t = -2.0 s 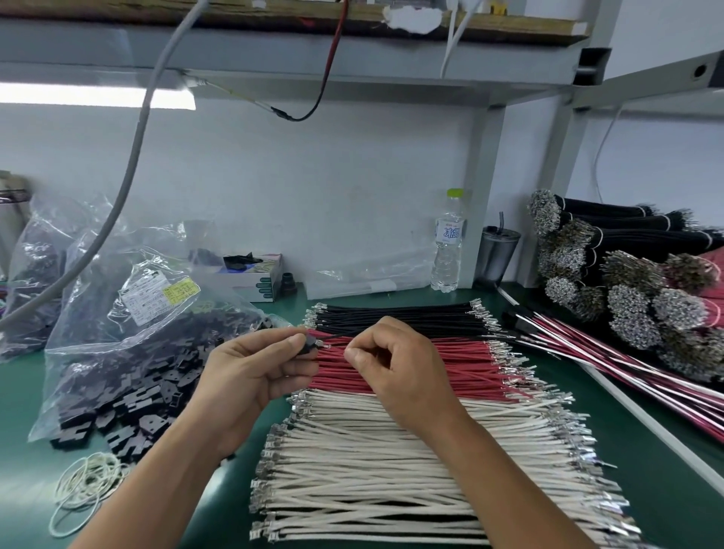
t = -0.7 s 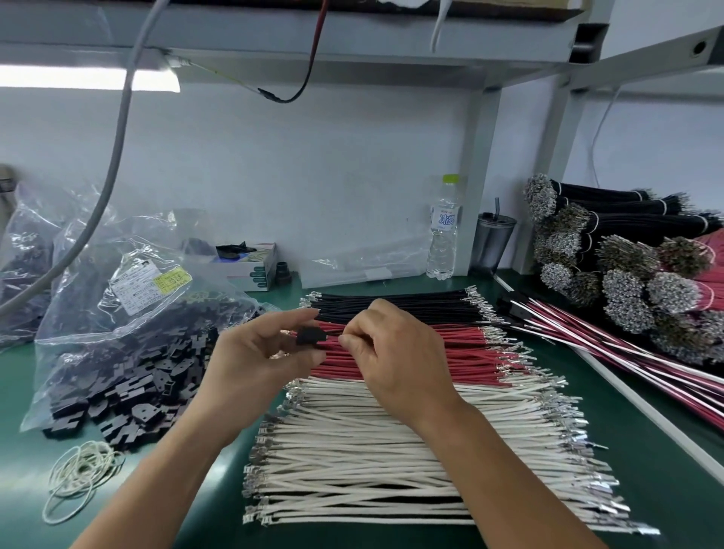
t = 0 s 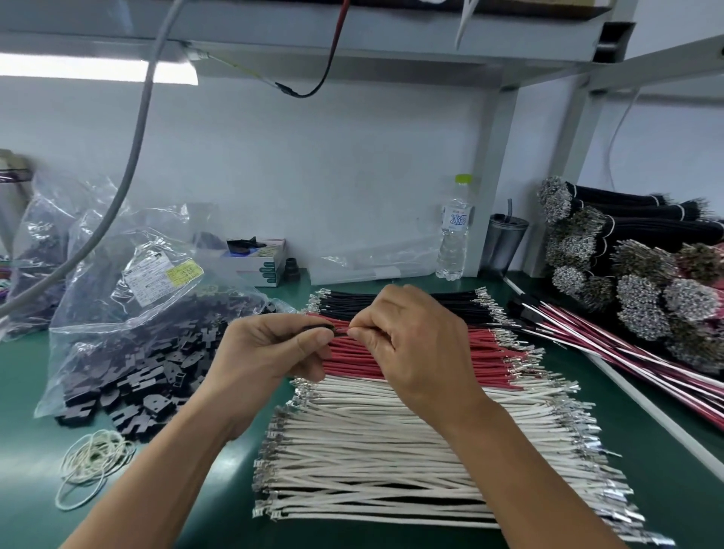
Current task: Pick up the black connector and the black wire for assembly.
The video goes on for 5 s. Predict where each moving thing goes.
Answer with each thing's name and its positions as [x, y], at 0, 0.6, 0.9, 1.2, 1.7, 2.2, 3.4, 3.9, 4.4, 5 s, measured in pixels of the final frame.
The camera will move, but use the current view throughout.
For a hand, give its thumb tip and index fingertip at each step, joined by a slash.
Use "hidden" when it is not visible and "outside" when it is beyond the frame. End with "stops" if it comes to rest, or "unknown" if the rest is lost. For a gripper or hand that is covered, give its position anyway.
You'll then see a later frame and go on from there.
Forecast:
black plastic connector: [318, 328] [298, 333] [296, 332] [296, 331] [302, 332] [308, 340] [464, 45] hidden hidden hidden
black wire: [342, 333] [407, 331] [401, 329] [399, 330] [462, 339] hidden [517, 127] hidden hidden hidden
red wire: [343, 336] [402, 341] [401, 340] [359, 337] hidden hidden [522, 130] hidden hidden hidden
white wire: hidden hidden hidden [330, 379] [346, 334] [467, 368] [538, 145] hidden hidden hidden
black wire: hidden hidden hidden hidden hidden hidden [392, 326] [392, 326] [329, 330] [376, 248]
left hand: [325, 337]/[330, 328] [310, 345]/[308, 330] [307, 344]/[307, 333] [305, 344]/[304, 329] [311, 346]/[310, 328] [318, 356]/[321, 337] [263, 320]/[261, 305] [258, 351]/[250, 365] [256, 349]/[254, 358] [257, 312]/[259, 310]
right hand: [349, 323]/[357, 327] [338, 372]/[336, 379] [326, 396]/[331, 373] [339, 380]/[346, 383] [358, 333]/[346, 333] [347, 336]/[341, 331] [529, 164]/[516, 168] [583, 318]/[576, 310] [334, 329]/[330, 323] [390, 245]/[387, 250]

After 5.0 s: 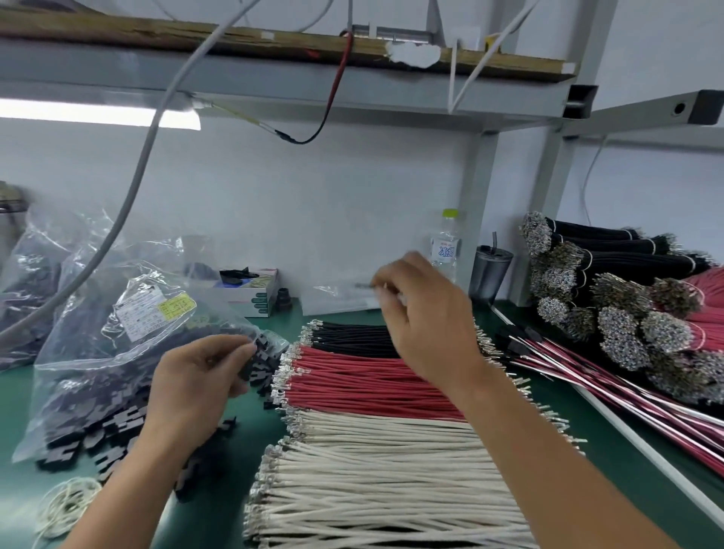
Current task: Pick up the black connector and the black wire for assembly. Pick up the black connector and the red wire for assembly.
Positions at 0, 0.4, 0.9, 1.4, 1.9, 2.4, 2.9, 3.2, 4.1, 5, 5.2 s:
black plastic connector: [243, 362] [306, 366] [310, 373] [315, 376] [315, 367] [277, 351] [282, 343] [299, 352] [314, 375] [308, 377] [308, 383]
black wire: [369, 285] [344, 367] [341, 368] [339, 374] [338, 365] [420, 363] hidden hidden [477, 425] [481, 422] [463, 412]
red wire: hidden hidden hidden hidden hidden hidden [323, 313] [336, 357] [460, 394] [339, 386] [458, 419]
left hand: [251, 346]/[252, 345] [310, 383]/[304, 360] [317, 391]/[317, 368] [323, 390]/[323, 367] [321, 379]/[321, 358] [289, 356]/[285, 346] [274, 343]/[280, 334] [288, 353]/[302, 349] [308, 372]/[316, 374] [316, 385]/[317, 378] [318, 390]/[317, 382]
right hand: [383, 282]/[380, 287] [355, 367]/[354, 370] [350, 366]/[347, 370] [340, 372]/[339, 373] [342, 359]/[348, 359] [324, 379]/[319, 382] [338, 318]/[325, 318] [345, 357]/[340, 358] [347, 376]/[345, 382] [346, 388]/[351, 386] [327, 424]/[330, 414]

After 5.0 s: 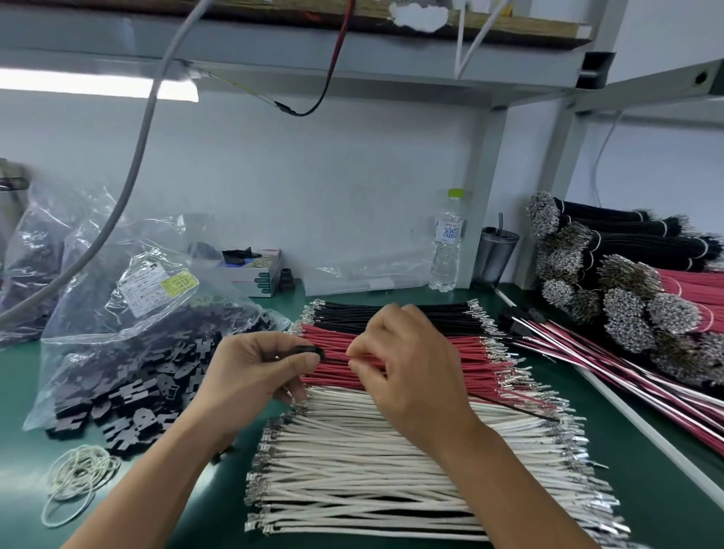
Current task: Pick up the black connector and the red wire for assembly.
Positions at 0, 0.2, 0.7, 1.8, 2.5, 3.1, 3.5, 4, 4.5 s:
black plastic connector: [309, 353] [309, 359] [298, 344] [304, 341] [301, 350] [307, 353] [284, 324] outside hidden
black wire: [481, 398] [463, 389] [462, 387] [483, 392] [460, 389] [464, 380] [482, 380] [687, 104] hidden
red wire: [339, 362] [457, 396] [339, 359] [472, 395] [452, 393] [453, 390] [347, 341] [682, 123] hidden
white wire: hidden hidden [333, 382] [464, 388] [451, 389] [447, 388] [378, 346] [677, 139] [567, 315]
left hand: [317, 361]/[318, 354] [319, 367]/[318, 358] [304, 355]/[303, 341] [310, 355]/[311, 340] [311, 366]/[313, 347] [317, 366]/[317, 350] [301, 338]/[292, 318] [250, 345]/[252, 331] [248, 359]/[247, 348]
right hand: [347, 364]/[351, 362] [328, 399]/[331, 390] [344, 382]/[347, 384] [352, 341]/[346, 342] [348, 344]/[341, 342] [336, 345]/[336, 352] [358, 340]/[360, 323] [638, 136]/[615, 135] [595, 315]/[583, 319]

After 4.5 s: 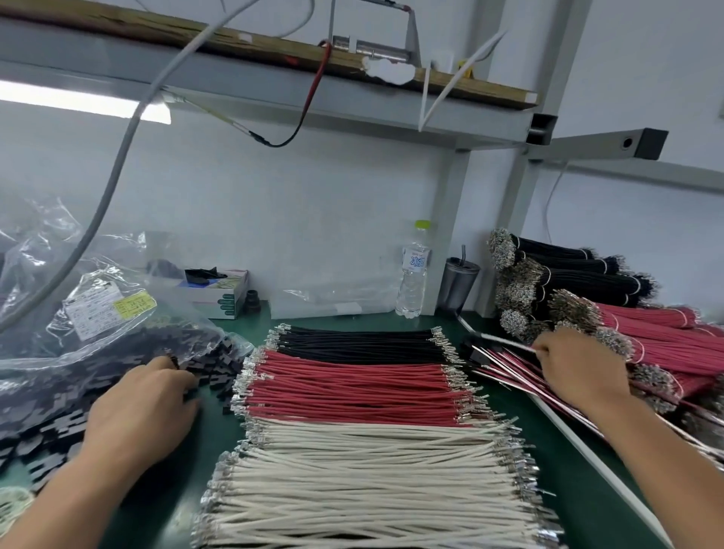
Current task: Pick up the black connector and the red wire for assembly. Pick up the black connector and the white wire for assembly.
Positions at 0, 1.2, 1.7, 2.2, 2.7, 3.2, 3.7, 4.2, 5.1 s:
black plastic connector: hidden hidden [183, 365] [262, 368] [265, 375] [272, 380] [273, 382] [272, 387] [279, 371]
black wire: hidden [323, 297] [362, 216] [304, 367] [421, 392] [419, 395] [416, 402] [408, 407] [426, 393]
left hand: [204, 387]/[205, 375] [173, 392]/[189, 389] [202, 365]/[205, 355] [261, 382]/[266, 361] [269, 395]/[273, 369] [276, 395]/[278, 373] [279, 400]/[281, 376] [275, 400]/[280, 376] [282, 383]/[284, 366]
right hand: [544, 346]/[535, 349] [341, 300]/[333, 300] [371, 219]/[359, 214] [320, 372]/[310, 362] [324, 370]/[315, 363] [326, 375]/[313, 369] [323, 373]/[310, 370] [312, 384]/[302, 380] [314, 364]/[320, 364]

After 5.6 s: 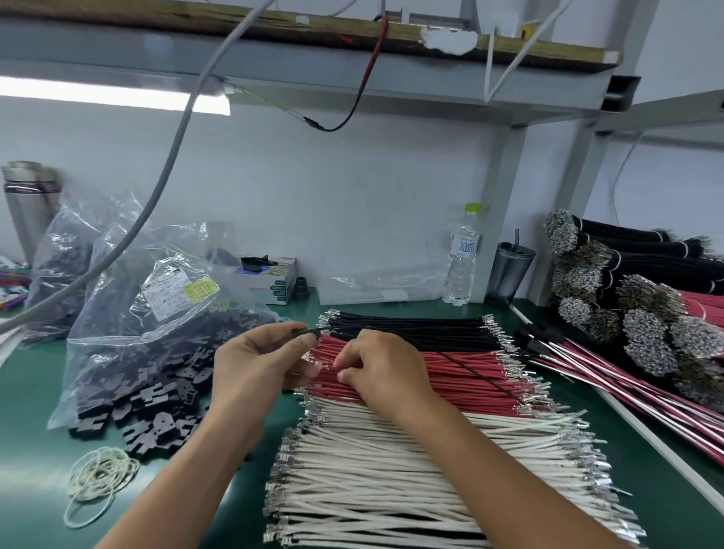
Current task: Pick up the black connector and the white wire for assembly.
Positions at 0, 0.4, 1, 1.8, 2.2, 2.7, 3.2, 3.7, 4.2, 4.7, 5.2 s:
black plastic connector: [305, 334] [304, 328] [333, 349] [329, 355] [327, 354] [329, 353] [333, 358] [331, 358] [329, 364] [338, 362] [341, 368]
black wire: [443, 355] [401, 324] [415, 334] [445, 365] [464, 379] [472, 380] [478, 379] [477, 371] [468, 370] [474, 384] [477, 391]
red wire: hidden [348, 350] [354, 348] [493, 451] [475, 411] [496, 412] [489, 409] [489, 413] [494, 415] [498, 431] [499, 432]
left hand: [315, 341]/[309, 330] [301, 332]/[298, 319] [325, 349]/[333, 344] [329, 345]/[327, 345] [324, 340]/[327, 351] [324, 343]/[333, 349] [326, 351]/[336, 350] [325, 353]/[337, 355] [324, 358]/[333, 357] [333, 359]/[340, 353] [333, 365]/[342, 360]
right hand: [333, 365]/[332, 356] [356, 348]/[348, 347] [365, 352]/[356, 344] [355, 366]/[348, 375] [361, 357]/[348, 359] [363, 356]/[350, 353] [366, 365]/[352, 364] [367, 360]/[355, 358] [362, 366]/[351, 365] [358, 364]/[360, 367] [359, 364]/[365, 374]

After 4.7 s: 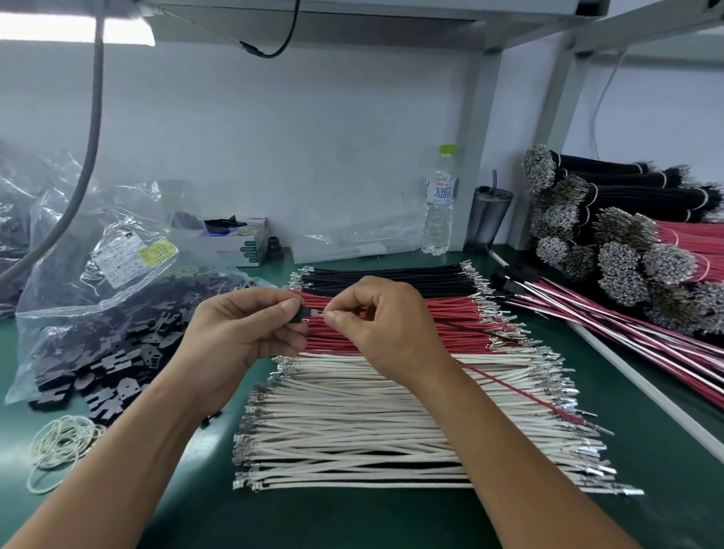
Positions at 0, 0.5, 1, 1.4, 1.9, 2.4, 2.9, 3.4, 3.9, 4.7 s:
black plastic connector: [301, 312] [304, 318] [306, 321] [299, 309] [304, 317] [290, 316] [287, 311] [282, 304] [285, 306] [286, 310]
black wire: [441, 323] [444, 330] [443, 331] [452, 334] [462, 339] [322, 325] [355, 328] hidden hidden hidden
red wire: [466, 367] [467, 367] [465, 355] [471, 366] [329, 322] [431, 344] [355, 332] hidden hidden hidden
white wire: hidden hidden hidden hidden hidden hidden [461, 342] [441, 333] stops
left hand: [294, 308]/[303, 304] [294, 315]/[306, 310] [301, 315]/[310, 316] [308, 325]/[311, 307] [315, 324]/[314, 323] [302, 322]/[303, 314] [299, 321]/[299, 310] [293, 318]/[295, 304] [295, 321]/[299, 310] [297, 324]/[301, 316]
right hand: [324, 313]/[326, 317] [324, 313]/[331, 323] [318, 316]/[319, 321] [331, 314]/[337, 319] [332, 313]/[339, 315] [309, 364]/[315, 363] [343, 273]/[343, 276] [320, 301]/[324, 307] [320, 307]/[320, 311] [318, 308]/[325, 314]

